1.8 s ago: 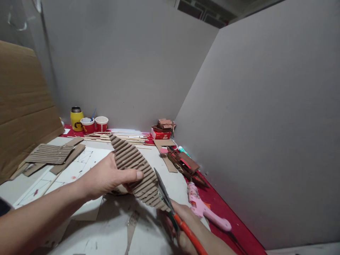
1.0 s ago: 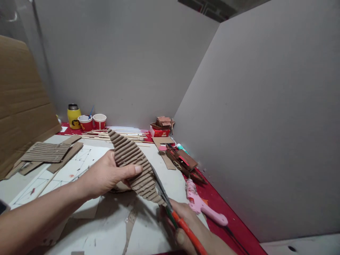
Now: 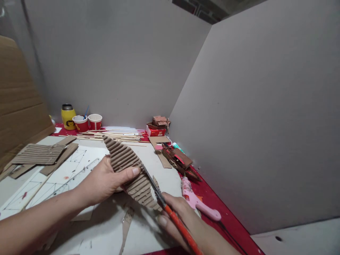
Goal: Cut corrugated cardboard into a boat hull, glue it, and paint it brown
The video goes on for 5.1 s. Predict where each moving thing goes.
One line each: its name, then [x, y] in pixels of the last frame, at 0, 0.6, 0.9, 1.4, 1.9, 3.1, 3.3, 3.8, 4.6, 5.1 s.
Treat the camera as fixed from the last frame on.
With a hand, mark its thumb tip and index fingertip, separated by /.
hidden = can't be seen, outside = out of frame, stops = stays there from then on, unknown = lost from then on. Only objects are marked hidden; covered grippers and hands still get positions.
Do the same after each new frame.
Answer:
leaf-shaped corrugated cardboard piece: [132, 172] [134, 177] [133, 178] [140, 191] [144, 200] [141, 169] [151, 193] [159, 240] [141, 180] [143, 185]
scissors with orange and green handles: [163, 203] [165, 205] [164, 204] [166, 207] [164, 207] [187, 181] [207, 180] [191, 194] [165, 201] [167, 204]
left hand: [144, 168]/[138, 174] [146, 173]/[142, 175] [143, 170]/[140, 175] [151, 177]/[146, 182] [149, 181]/[146, 191] [135, 160]/[147, 174] [156, 192]/[162, 204] [172, 243]/[167, 254] [149, 174]/[148, 164] [150, 176]/[147, 172]
right hand: [161, 219]/[160, 217] [158, 219]/[166, 224] [156, 220]/[163, 221] [155, 224]/[164, 222] [153, 224]/[163, 219] [181, 195]/[168, 199] [183, 191]/[179, 193] [170, 219]/[169, 213] [168, 230]/[153, 212] [165, 226]/[160, 222]

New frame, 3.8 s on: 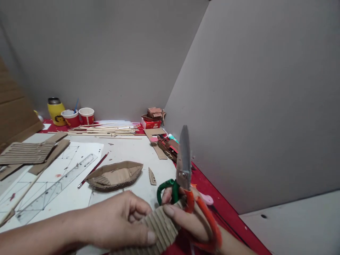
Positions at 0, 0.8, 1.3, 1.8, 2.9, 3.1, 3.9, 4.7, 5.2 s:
leaf-shaped corrugated cardboard piece: [153, 231] [133, 175] [135, 179] [131, 188] [120, 163] [121, 164] [116, 161] [125, 173] [96, 143]
scissors with orange and green handles: [184, 184] [159, 192] [161, 195] [155, 196] [160, 196] [160, 198] [159, 198] [157, 196] [162, 183]
left hand: [165, 234]/[161, 244] [141, 168]/[140, 158] [142, 170]/[139, 166] [139, 163]/[135, 165] [118, 141]/[116, 148] [122, 142]/[119, 149] [140, 164]/[139, 167] [142, 175]/[141, 170] [111, 139]/[115, 142]
right hand: [164, 210]/[163, 204] [162, 221]/[148, 203] [159, 217]/[155, 213] [151, 221]/[152, 213] [157, 216]/[156, 213] [158, 224]/[156, 214] [156, 220]/[162, 215] [151, 219]/[157, 214] [154, 203]/[168, 206]

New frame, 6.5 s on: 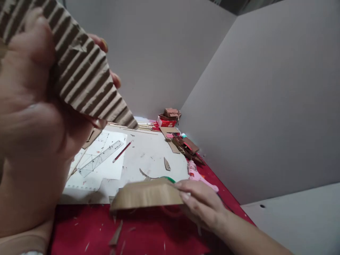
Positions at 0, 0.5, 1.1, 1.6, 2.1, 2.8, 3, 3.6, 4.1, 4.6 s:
leaf-shaped corrugated cardboard piece: [69, 60] [134, 101] [154, 141] [155, 149] [148, 160] [146, 160] [147, 160] [150, 160] [144, 162] [143, 161]
unpainted cardboard boat hull: [146, 195] [148, 159] [152, 160] [152, 160] [149, 164] [149, 164] [149, 163] [152, 163] [146, 163] [147, 162]
left hand: [56, 51]/[77, 29] [144, 109]/[151, 111] [164, 143]/[160, 147] [156, 147]/[156, 144] [139, 156]/[142, 158] [147, 175]/[143, 170] [147, 172]/[142, 170] [147, 171]/[145, 167] [136, 144]/[132, 147] [138, 161]/[135, 161]
right hand: [183, 198]/[179, 201] [162, 153]/[165, 155] [166, 148]/[165, 151] [165, 148]/[165, 149] [157, 156]/[156, 157] [155, 156]/[156, 158] [157, 157]/[159, 161] [159, 159]/[156, 161] [155, 162]/[155, 168] [150, 162]/[149, 162]

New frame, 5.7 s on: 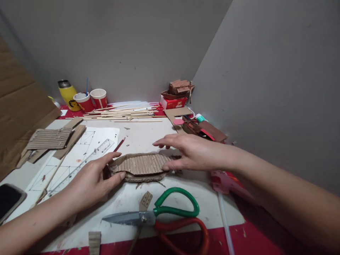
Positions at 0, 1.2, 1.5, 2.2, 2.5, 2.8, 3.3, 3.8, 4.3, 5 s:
leaf-shaped corrugated cardboard piece: [144, 164] [119, 141] [121, 134] [138, 163] [155, 188] [150, 202] [154, 205] [159, 228] [157, 217] [158, 228]
scissors with orange and green handles: [150, 218] [149, 219] [157, 211] [174, 193] [184, 184] [184, 192] [185, 196] [198, 198] [189, 196] [190, 201]
left hand: [125, 172]/[120, 156] [131, 145]/[115, 161] [136, 141]/[122, 150] [160, 165]/[159, 168] [184, 200]/[172, 203] [153, 157]/[153, 162] [155, 160]/[154, 165] [165, 176]/[173, 172] [162, 174]/[171, 174] [166, 179]/[174, 178]
right hand: [163, 165]/[153, 146] [185, 227]/[175, 218] unknown

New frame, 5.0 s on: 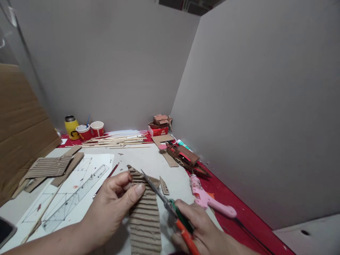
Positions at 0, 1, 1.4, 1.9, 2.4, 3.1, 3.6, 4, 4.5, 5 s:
leaf-shaped corrugated cardboard piece: [144, 217] [148, 197] [129, 172] [130, 175] [131, 178] [138, 188] [143, 202] [146, 207] [147, 211] [147, 183]
scissors with orange and green handles: [173, 212] [181, 199] [171, 206] [171, 209] [171, 213] [170, 208] [171, 210] [169, 210] [174, 211] [189, 176]
left hand: [148, 184]/[154, 185] [157, 195]/[156, 195] [132, 168]/[133, 168] [136, 169]/[135, 171] [135, 169]/[135, 171] [139, 171]/[138, 178] [145, 179]/[144, 185] [147, 183]/[146, 190] [151, 191]/[151, 198] [141, 177]/[145, 183]
right hand: [169, 230]/[181, 234] [169, 225]/[169, 215] [173, 243]/[161, 200] unknown

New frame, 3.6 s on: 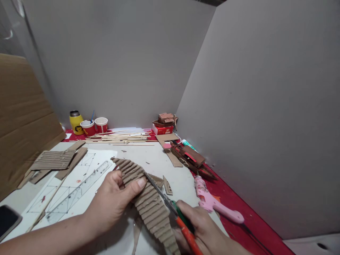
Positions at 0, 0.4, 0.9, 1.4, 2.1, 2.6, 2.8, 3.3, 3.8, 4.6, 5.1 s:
leaf-shaped corrugated cardboard piece: [147, 202] [150, 207] [152, 212] [151, 182] [156, 234] [138, 181] [140, 182] [143, 189] [140, 194] [146, 202] [151, 210]
scissors with orange and green handles: [174, 211] [172, 211] [178, 212] [195, 177] [189, 195] [177, 201] [173, 203] [173, 210] [170, 213] [172, 216] [173, 215]
left hand: [149, 178]/[148, 184] [152, 183]/[150, 189] [156, 191]/[155, 198] [146, 175]/[149, 182] [169, 240]/[165, 247] [145, 171]/[145, 162] [147, 173]/[146, 166] [149, 179]/[147, 172] [141, 166]/[143, 165] [142, 167]/[145, 171] [147, 175]/[151, 180]
right hand: [168, 232]/[179, 230] [167, 229]/[176, 227] [172, 232]/[184, 229] [186, 209]/[176, 194] [178, 219]/[181, 204] unknown

